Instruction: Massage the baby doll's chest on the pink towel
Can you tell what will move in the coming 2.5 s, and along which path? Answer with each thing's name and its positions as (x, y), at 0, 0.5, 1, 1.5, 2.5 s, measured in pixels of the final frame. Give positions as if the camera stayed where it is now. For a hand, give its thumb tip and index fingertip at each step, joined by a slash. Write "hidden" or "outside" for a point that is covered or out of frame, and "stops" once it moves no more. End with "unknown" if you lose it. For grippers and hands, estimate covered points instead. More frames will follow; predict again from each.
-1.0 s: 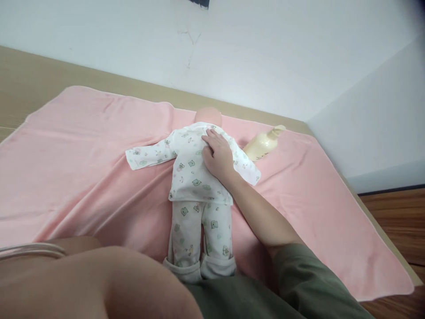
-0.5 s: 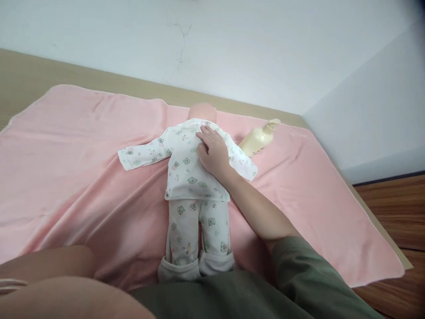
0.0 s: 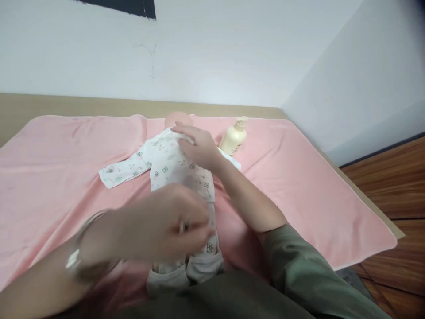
left hand: (201, 219)/(178, 230) (218, 107)/(228, 120) (203, 113)/(224, 121) (70, 74)/(130, 64) (121, 101)/(158, 84)
right hand: (180, 142)/(167, 133) (239, 105)/(240, 90) (228, 111)/(222, 120) (230, 115)/(225, 120) (227, 110)/(224, 110)

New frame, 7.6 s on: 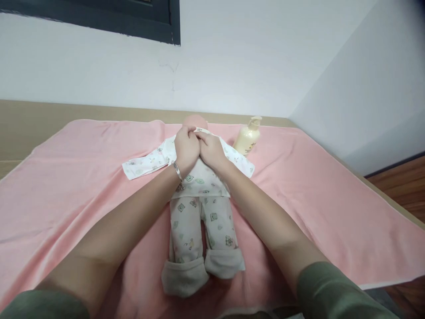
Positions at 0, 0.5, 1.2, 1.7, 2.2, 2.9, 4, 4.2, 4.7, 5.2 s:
left hand: (191, 135)/(197, 131) (188, 138)/(193, 140) (189, 140)/(190, 137) (187, 142)/(190, 137) (190, 137)/(190, 138) (192, 146)/(197, 151) (194, 142)/(195, 141) (192, 143)/(191, 138) (190, 150)/(190, 153) (193, 143)/(193, 149)
right hand: (197, 140)/(186, 140) (197, 142)/(187, 137) (192, 150)/(197, 137) (197, 144)/(202, 133) (194, 145)/(189, 135) (199, 144)/(202, 145) (202, 151)/(200, 151) (199, 143)/(201, 136) (199, 143)/(199, 134) (201, 147)/(201, 151)

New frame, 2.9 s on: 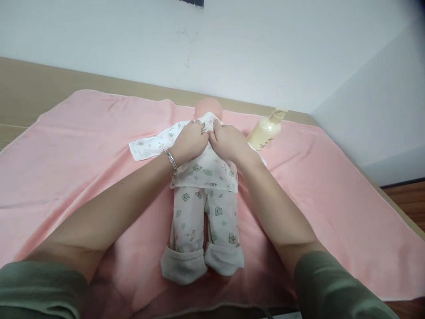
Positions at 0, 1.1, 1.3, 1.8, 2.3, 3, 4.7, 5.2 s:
left hand: (202, 133)/(206, 138) (204, 128)/(205, 127) (202, 129)/(201, 123) (199, 136)/(198, 140) (203, 129)/(202, 136) (202, 136)/(202, 146) (205, 127)/(203, 135) (204, 137)/(203, 143)
right hand: (209, 131)/(212, 132) (213, 139)/(210, 139) (210, 129)/(211, 122) (210, 130)/(210, 120) (211, 135)/(210, 139) (213, 129)/(211, 130) (213, 129)/(212, 140) (216, 133)/(212, 141)

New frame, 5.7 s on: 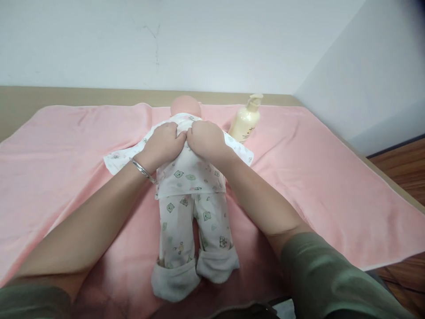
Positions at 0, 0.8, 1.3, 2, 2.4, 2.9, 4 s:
left hand: (183, 132)/(181, 139) (182, 130)/(182, 126) (182, 130)/(181, 124) (183, 133)/(182, 141) (181, 131)/(183, 136) (180, 131)/(184, 135) (181, 131)/(183, 126)
right hand: (193, 132)/(194, 141) (190, 126)/(193, 131) (189, 126)/(194, 126) (189, 126)/(194, 136) (188, 130)/(191, 140) (188, 135)/(191, 138) (188, 125)/(194, 123)

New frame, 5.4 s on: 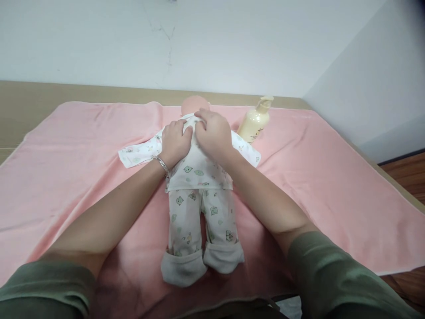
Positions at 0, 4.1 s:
left hand: (188, 127)/(190, 123) (248, 71)/(240, 82)
right hand: (202, 125)/(190, 119) outside

